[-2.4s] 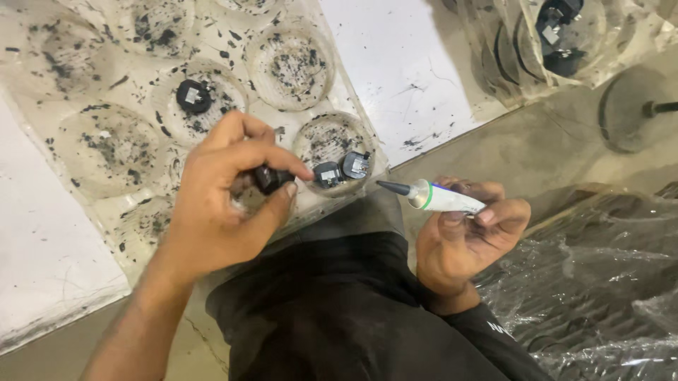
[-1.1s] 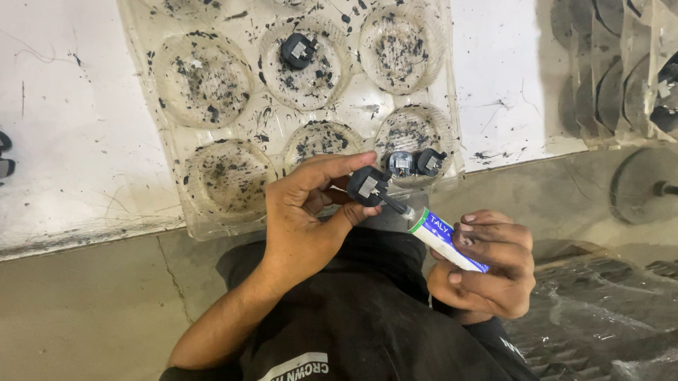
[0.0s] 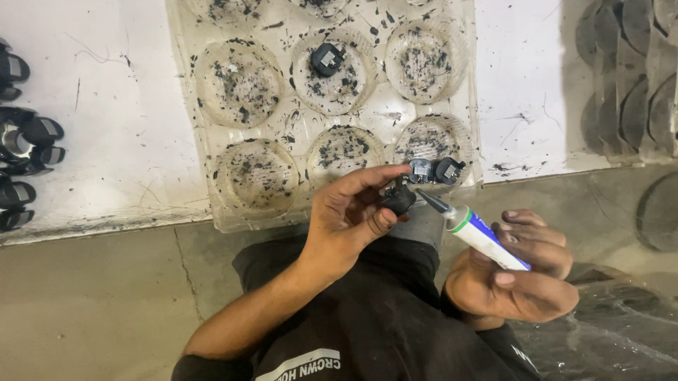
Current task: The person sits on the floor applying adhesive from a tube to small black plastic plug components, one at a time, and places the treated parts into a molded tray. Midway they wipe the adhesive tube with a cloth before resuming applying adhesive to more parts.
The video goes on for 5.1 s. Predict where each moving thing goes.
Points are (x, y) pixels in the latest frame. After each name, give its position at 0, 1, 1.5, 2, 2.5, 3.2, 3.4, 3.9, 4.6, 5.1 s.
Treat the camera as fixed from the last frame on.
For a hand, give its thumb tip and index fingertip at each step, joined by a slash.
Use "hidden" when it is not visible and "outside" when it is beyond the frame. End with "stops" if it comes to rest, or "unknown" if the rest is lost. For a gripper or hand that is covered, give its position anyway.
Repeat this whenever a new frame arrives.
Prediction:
white and blue adhesive tube: (479, 235) (478, 223) (596, 219) (625, 212) (600, 253) (459, 272) (450, 271) (426, 245) (419, 232) (443, 238)
small black round plug component: (397, 197) (395, 200) (415, 135) (440, 126) (446, 130) (442, 134) stops
small black round plug component: (421, 170) (421, 170) (421, 170) hidden hidden (381, 182) (382, 187) (378, 187) (374, 181) (393, 202)
left hand: (390, 216)/(394, 172) (395, 203)/(416, 176) (449, 144)/(466, 113) (445, 159)/(466, 138) (444, 211)/(450, 173) (377, 245)/(360, 187) (353, 232)/(351, 183) (339, 211)/(341, 162) (339, 194)/(336, 147) (354, 217)/(357, 174)
right hand: (485, 243)/(523, 271) (480, 228)/(503, 260) (601, 229)/(632, 255) (633, 224)/(659, 248) (609, 276)/(639, 295) (467, 289)/(514, 303) (450, 275)/(496, 307) (417, 258)/(450, 287) (399, 262)/(437, 273) (446, 235)/(473, 274)

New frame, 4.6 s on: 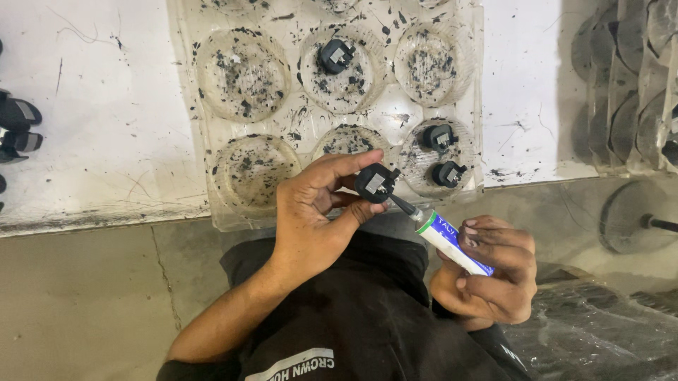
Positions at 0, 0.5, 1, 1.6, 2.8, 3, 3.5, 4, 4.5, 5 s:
white and blue adhesive tube: (445, 238) (472, 245) (458, 241) (579, 251) (649, 284) (565, 271) (499, 280) (478, 267) stops
small black round plug component: (375, 183) (395, 205) (391, 204) (415, 171) stops
small black round plug component: (447, 174) (447, 174) (447, 174) (447, 174) (455, 204) (409, 204) (392, 208) (391, 206) (391, 204) (398, 212)
left hand: (374, 202)/(378, 157) (392, 225)/(394, 184) (389, 222)/(398, 186) (439, 193)/(445, 156) (530, 239)/(546, 209) (484, 234)/(499, 194) (431, 241)/(433, 199) (414, 236)/(422, 191) (412, 231)/(418, 190) (426, 242)/(426, 196)
right hand: (424, 266)/(463, 277) (475, 243)/(500, 279) (464, 244)/(487, 277) (579, 264)/(608, 288) (663, 295)/outside (577, 283)/(610, 300) (497, 279)/(533, 314) (477, 277)/(505, 305) (478, 272)/(504, 305) (483, 275)/(504, 309)

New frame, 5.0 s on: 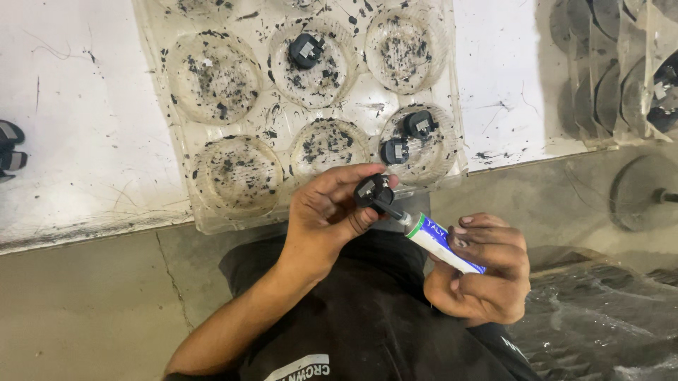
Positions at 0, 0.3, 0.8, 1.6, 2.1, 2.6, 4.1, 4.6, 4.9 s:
white and blue adhesive tube: (436, 240) (450, 235) (442, 233) (572, 222) (550, 181) (497, 132) (604, 88) (626, 148) (589, 159)
clear molded plastic tray: (307, 74) (307, 74) (307, 74) (307, 74) (307, 74) (298, 22) (426, 20) (422, 35) (422, 35)
small black round plug component: (373, 194) (380, 204) (381, 205) (404, 165) (516, 126) stops
left hand: (379, 214)/(379, 169) (375, 223)/(381, 180) (375, 223)/(382, 185) (421, 176)/(437, 144) (442, 148)/(437, 96) outside outside unknown
right hand: (444, 245)/(464, 277) (454, 239)/(481, 268) (442, 233)/(468, 269) (572, 234)/(604, 257) (555, 196)/(583, 207) (502, 144)/(522, 158) (610, 95)/(617, 118) (630, 159)/(639, 180) (599, 167)/(612, 184)

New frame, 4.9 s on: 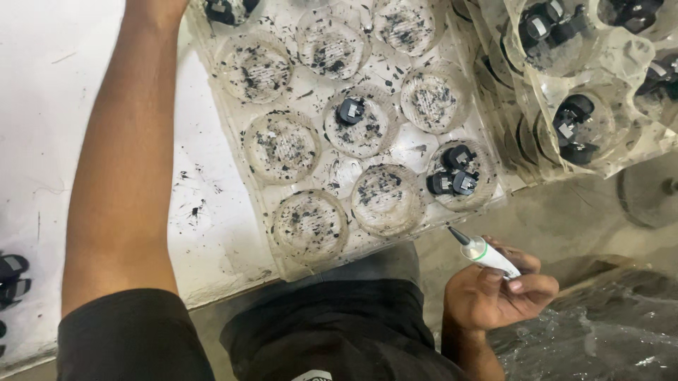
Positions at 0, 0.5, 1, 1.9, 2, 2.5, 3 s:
white and blue adhesive tube: (488, 256) (370, 296) outside outside outside (279, 380) (279, 380)
small black round plug component: hidden (225, 272) (199, 364) (199, 358) (199, 357) (202, 341) (205, 356)
left hand: (219, 32)/outside (232, 291)/(205, 261) (212, 372)/(186, 345) (209, 371)/(188, 337) (209, 371)/(188, 337) (214, 353)/(195, 321) (195, 380)/(210, 328)
right hand: (495, 267)/(518, 279) (368, 310)/(405, 314) outside outside outside (287, 379)/outside (278, 379)/outside

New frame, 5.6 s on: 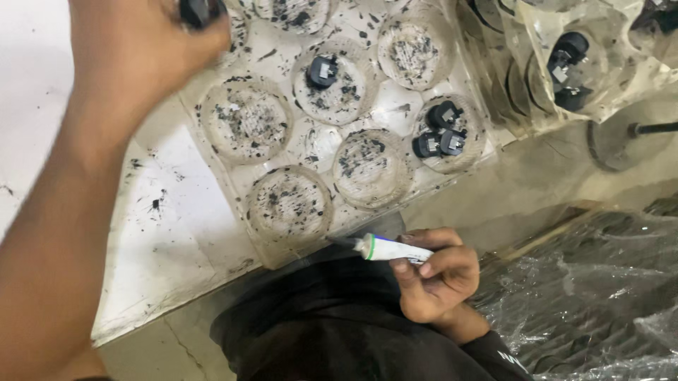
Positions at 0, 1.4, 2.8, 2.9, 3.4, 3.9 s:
white and blue adhesive tube: (390, 250) (441, 266) (419, 286) (416, 286) (416, 297) (402, 305)
small black round plug component: (200, 11) (373, 229) (354, 244) (353, 248) (344, 280) (324, 292)
left hand: (215, 41)/outside (371, 241)/(373, 203) (362, 261)/(353, 220) (358, 266)/(353, 223) (337, 301)/(341, 259) (310, 313)/(333, 266)
right hand: (398, 258)/(431, 262) (433, 273)/(465, 288) (424, 284)/(444, 311) (422, 286)/(441, 312) (421, 296)/(445, 328) (406, 311)/(433, 344)

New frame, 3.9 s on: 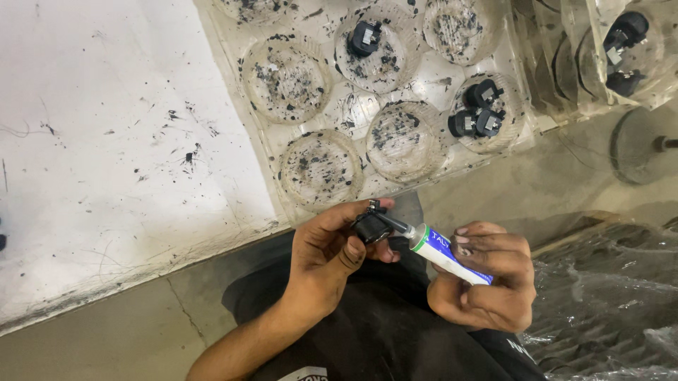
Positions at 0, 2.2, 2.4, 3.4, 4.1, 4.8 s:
white and blue adhesive tube: (443, 253) (509, 204) (498, 199) (419, 260) (416, 257) (429, 257)
small black round plug component: hidden outside (351, 71) (337, 226) (334, 219) (345, 227)
left hand: (359, 241)/(380, 204) outside (353, 93)/(329, 46) (341, 239)/(332, 204) (340, 235)/(332, 195) (349, 250)/(343, 205)
right hand: (447, 259)/(474, 291) (512, 214)/(544, 224) (492, 212)/(533, 221) (420, 258)/(444, 289) (425, 261)/(442, 288) (423, 256)/(452, 280)

